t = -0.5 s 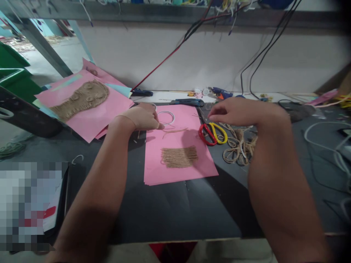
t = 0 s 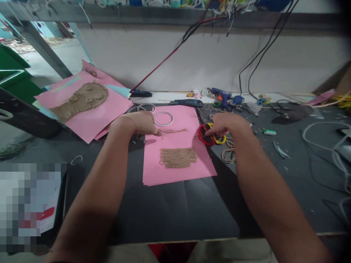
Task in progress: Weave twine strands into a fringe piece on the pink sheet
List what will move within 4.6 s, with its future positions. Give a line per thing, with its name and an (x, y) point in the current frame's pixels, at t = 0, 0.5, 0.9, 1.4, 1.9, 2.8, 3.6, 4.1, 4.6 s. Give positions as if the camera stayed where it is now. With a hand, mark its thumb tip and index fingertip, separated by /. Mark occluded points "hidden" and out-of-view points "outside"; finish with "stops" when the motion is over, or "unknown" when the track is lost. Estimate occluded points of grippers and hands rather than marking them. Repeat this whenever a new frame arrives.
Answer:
red and yellow scissors: (209, 132) (217, 111) (185, 112) (171, 120) (175, 122) stops
short twine strand: hidden (205, 133) (205, 133) (203, 130) (202, 128) (184, 97) (172, 110) (172, 112) (170, 115)
left hand: (162, 136)/(151, 134) (161, 137)/(150, 136) (160, 136)/(150, 135) (159, 137)/(147, 136) (163, 127)/(155, 127) (173, 125)/(177, 106) (174, 130)/(183, 117) (168, 120)/(174, 108) (168, 121)/(174, 109)
right hand: (207, 136)/(215, 135) (217, 114)/(228, 117) (193, 116)/(194, 109) (180, 120)/(178, 117) (200, 121)/(202, 121) (187, 101)/(185, 100) (175, 112)/(176, 110) (177, 111)/(179, 109) (174, 116)/(176, 113)

